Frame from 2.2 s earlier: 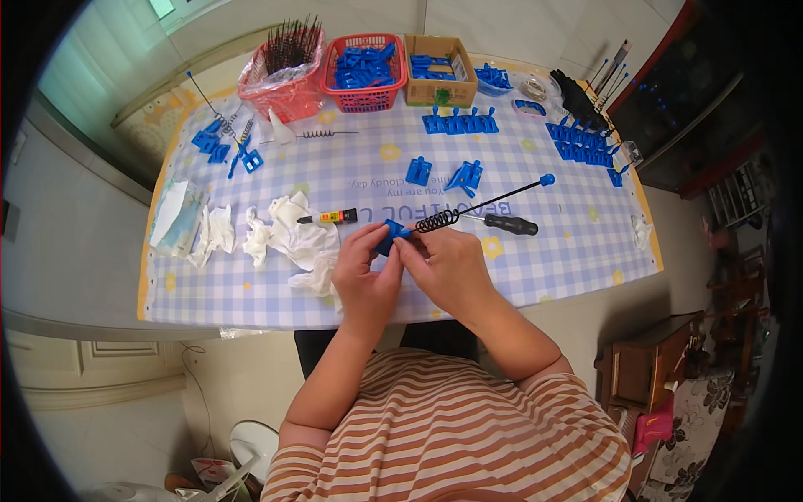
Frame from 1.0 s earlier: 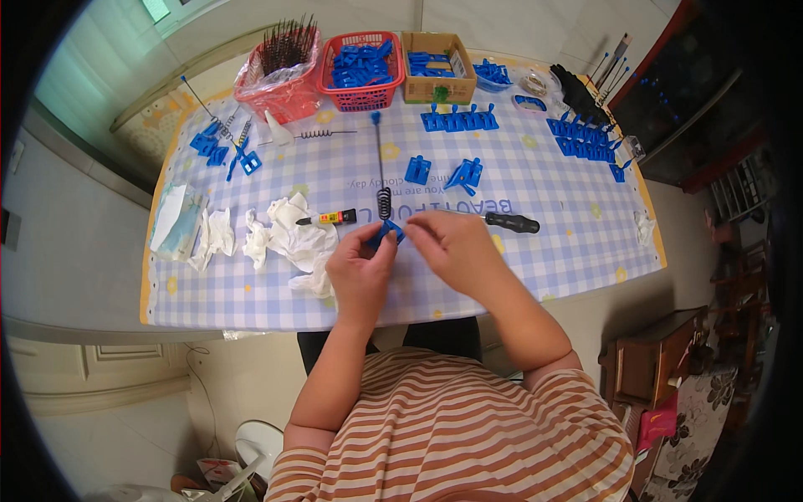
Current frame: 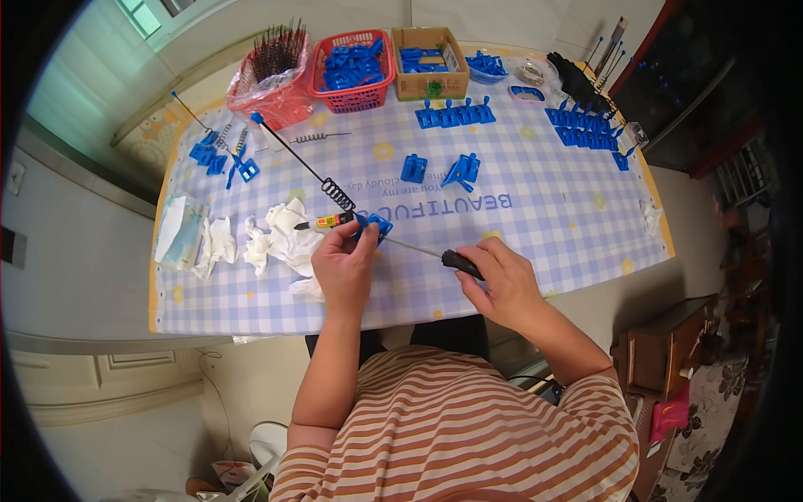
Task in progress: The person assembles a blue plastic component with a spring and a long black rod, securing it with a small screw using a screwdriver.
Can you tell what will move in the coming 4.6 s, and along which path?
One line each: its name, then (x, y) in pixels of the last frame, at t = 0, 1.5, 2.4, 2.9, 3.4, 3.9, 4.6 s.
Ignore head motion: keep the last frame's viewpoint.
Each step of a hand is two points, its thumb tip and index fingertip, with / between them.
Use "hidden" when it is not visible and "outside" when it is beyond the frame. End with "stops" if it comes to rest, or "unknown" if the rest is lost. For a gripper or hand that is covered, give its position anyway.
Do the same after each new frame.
blue plastic hinged base: (374, 227) (373, 227) (372, 225) (372, 222) (376, 213) (376, 185) (369, 192)
black spring rod with blue tip: (327, 186) (329, 189) (338, 191) (341, 187) (355, 169) (355, 129) (344, 139)
black-handled screwdriver: (449, 259) (444, 262) (440, 266) (442, 258) (445, 252) (446, 219) (438, 223)
left hand: (370, 225)/(364, 221) (371, 227)/(366, 222) (369, 225)/(361, 221) (371, 223)/(362, 218) (374, 214)/(364, 207) (375, 184)/(369, 182) (368, 189)/(361, 187)
right hand: (466, 275)/(464, 250) (454, 276)/(458, 258) (450, 282)/(454, 261) (451, 274)/(458, 249) (449, 263)/(457, 244) (452, 235)/(460, 212) (443, 244)/(450, 219)

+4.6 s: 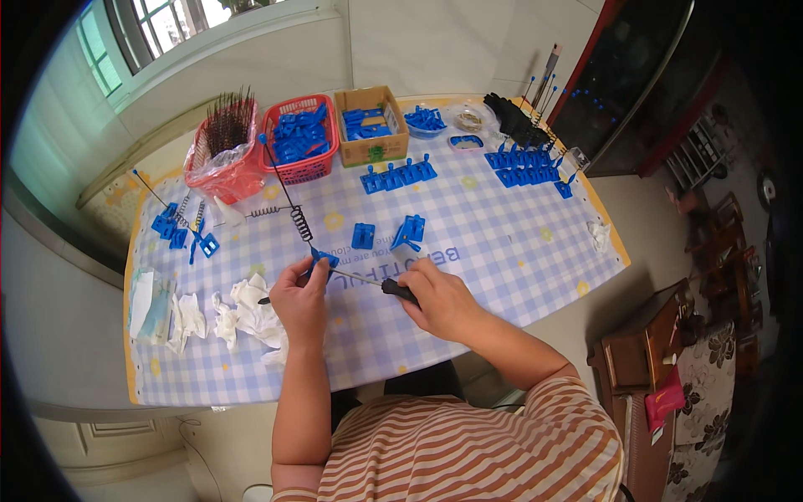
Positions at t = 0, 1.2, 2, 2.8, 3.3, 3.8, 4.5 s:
black spring rod with blue tip: (296, 212) (310, 210) (313, 209) (311, 207) (318, 204) stops

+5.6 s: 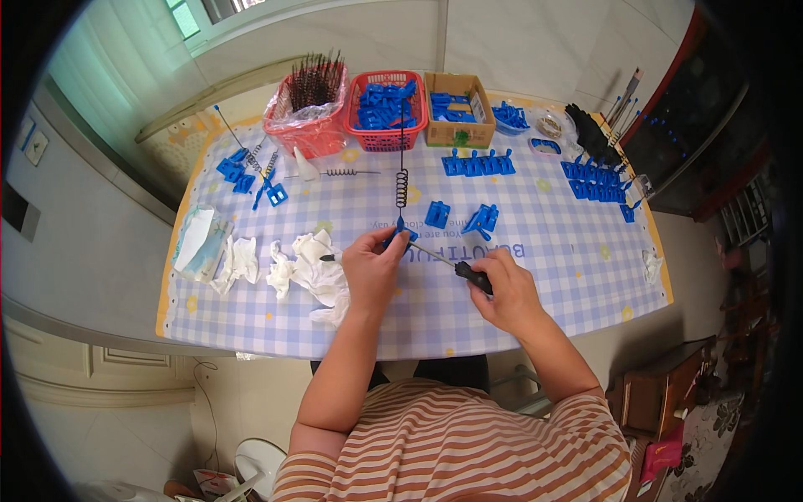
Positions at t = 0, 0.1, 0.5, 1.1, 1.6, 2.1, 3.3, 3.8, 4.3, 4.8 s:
blue plastic hinged base: (405, 233) (405, 233) (405, 236) (405, 235) (407, 236) (416, 237) (421, 245) (413, 239) (407, 234) (438, 247)
black spring rod with blue tip: (403, 176) (400, 175) (405, 175) (408, 175) (416, 170) (413, 182) (446, 182) (435, 184) (428, 182) (492, 193)
black-handled screwdriver: (463, 269) (463, 266) (464, 268) (465, 264) (464, 270) (478, 266) (479, 276) (471, 271) (463, 273) (465, 276)
left hand: (404, 231)/(397, 228) (405, 232)/(396, 228) (405, 233)/(398, 230) (405, 233)/(397, 229) (406, 234)/(399, 229) (408, 237)/(410, 226) (413, 242)/(413, 231) (407, 238)/(407, 229) (402, 237)/(396, 220) (440, 260)/(429, 225)
right hand: (469, 285)/(477, 262) (470, 283)/(478, 263) (470, 283)/(477, 262) (472, 275)/(479, 258) (468, 283)/(471, 265) (482, 279)/(487, 262) (485, 277)/(477, 289) (476, 273)/(471, 287) (468, 282)/(470, 259) (460, 234)/(454, 229)

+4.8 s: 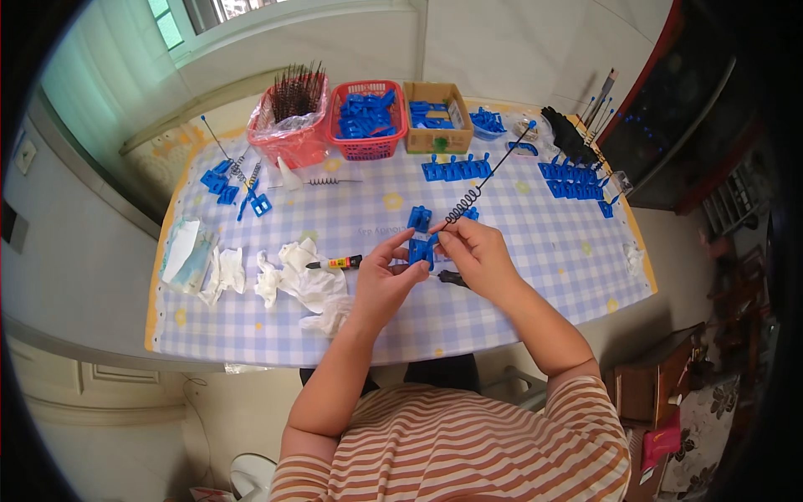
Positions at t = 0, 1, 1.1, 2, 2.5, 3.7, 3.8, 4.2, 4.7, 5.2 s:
blue plastic hinged base: (422, 251) (430, 259) (430, 260) hidden hidden (532, 237) (503, 260) (464, 279) stops
black spring rod with blue tip: (472, 196) (472, 206) (470, 209) (622, 183) (620, 183) (593, 207) (574, 222) (530, 249) stops
left hand: (424, 263)/(412, 230) (435, 270)/(429, 241) (437, 273)/(431, 240) (425, 268)/(421, 249) (425, 267)/(422, 251) (447, 281)/(446, 256) (471, 290)/(467, 257) (474, 289)/(475, 266) (472, 289)/(475, 275) (470, 289)/(473, 275)
right hand: (443, 237)/(436, 232) (441, 246)/(439, 242) (440, 249)/(441, 243) (604, 201)/(603, 197) (602, 197)/(604, 194) (550, 233)/(548, 227) (524, 254)/(524, 248) (513, 272)/(509, 242) (515, 269)/(513, 255) (515, 271)/(515, 249)

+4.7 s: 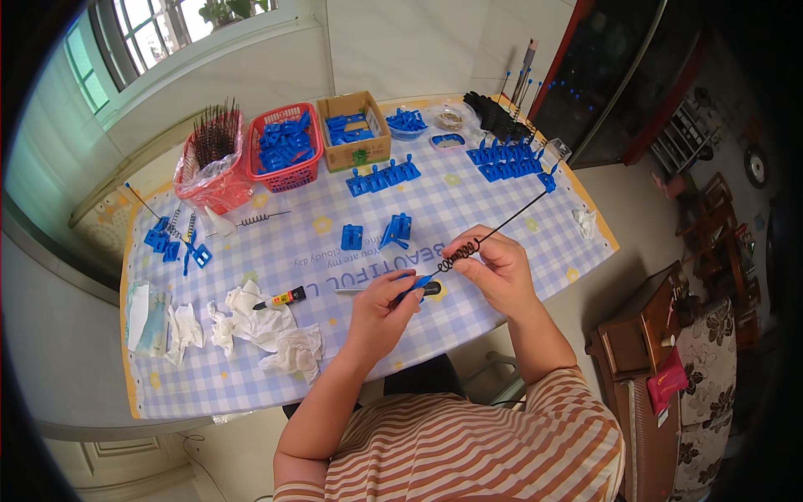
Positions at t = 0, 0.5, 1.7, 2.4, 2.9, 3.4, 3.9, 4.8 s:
blue plastic hinged base: (415, 286) (414, 287) (363, 313) (360, 317) (361, 317) (354, 326) (335, 356) (273, 366)
black spring rod with blue tip: (469, 247) (470, 246) (336, 286) (273, 329) (312, 295) (340, 290) (332, 327) (299, 346)
left hand: (418, 295)/(418, 280) (417, 295)/(417, 280) (363, 313)/(359, 300) (357, 318)/(351, 309) (358, 321)/(355, 310) (352, 332)/(350, 319) (334, 359)/(331, 346) (275, 363)/(269, 355)
right hand: (454, 267)/(448, 254) (454, 269)/(449, 247) (365, 288)/(359, 269) (351, 294)/(343, 279) (390, 257)/(379, 244) (386, 264)/(377, 262) (356, 300)/(350, 294) (298, 296)/(290, 285)

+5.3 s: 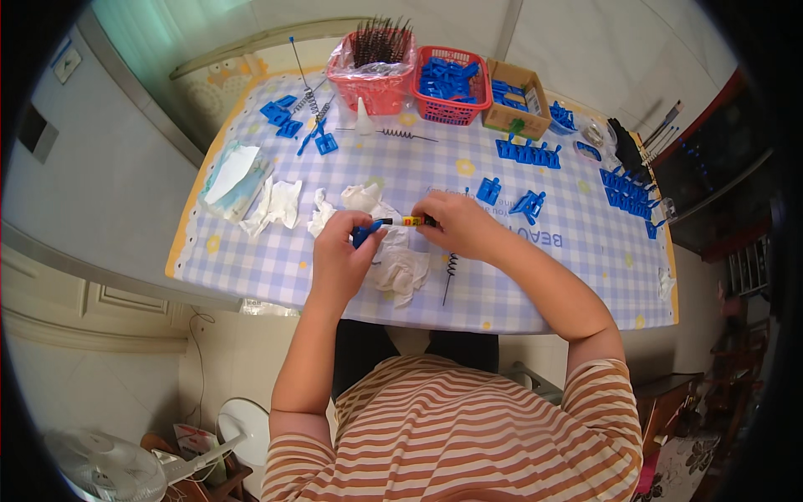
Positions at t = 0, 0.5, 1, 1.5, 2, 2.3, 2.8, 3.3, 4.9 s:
blue plastic hinged base: (364, 233) (360, 230) (354, 231) (379, 253) (384, 258) (385, 259) stops
yellow and black glue tube: (413, 221) (420, 219) (433, 219) (443, 253) (437, 258) (437, 257) (438, 258) (439, 257) hidden
left hand: (377, 232)/(369, 221) (374, 229)/(372, 217) (369, 229)/(367, 209) (388, 257)/(392, 237) (386, 265)/(392, 247) (389, 266)/(390, 250) stops
right hand: (423, 230)/(420, 217) (428, 229)/(421, 216) (440, 227)/(435, 212) (449, 266)/(442, 253) (447, 269)/(441, 254) (451, 269)/(443, 253) stops

